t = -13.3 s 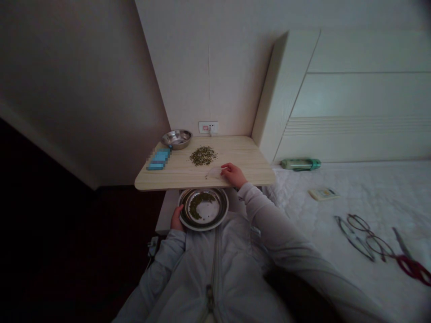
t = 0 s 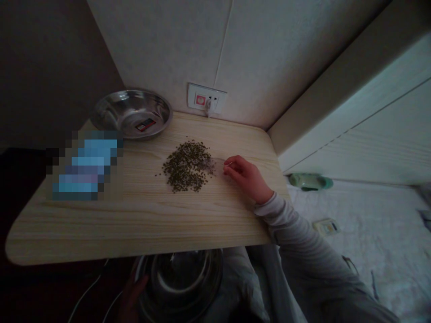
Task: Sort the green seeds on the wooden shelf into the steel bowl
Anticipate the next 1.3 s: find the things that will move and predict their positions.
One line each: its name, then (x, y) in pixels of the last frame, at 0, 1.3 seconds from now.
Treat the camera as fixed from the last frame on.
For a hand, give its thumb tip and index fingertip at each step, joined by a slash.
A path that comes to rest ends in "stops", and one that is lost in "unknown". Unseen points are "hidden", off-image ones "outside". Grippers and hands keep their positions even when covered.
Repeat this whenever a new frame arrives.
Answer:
clear plastic scraper: (213, 166) (220, 191)
right hand: (227, 169)/(225, 166) (233, 195)/(232, 192)

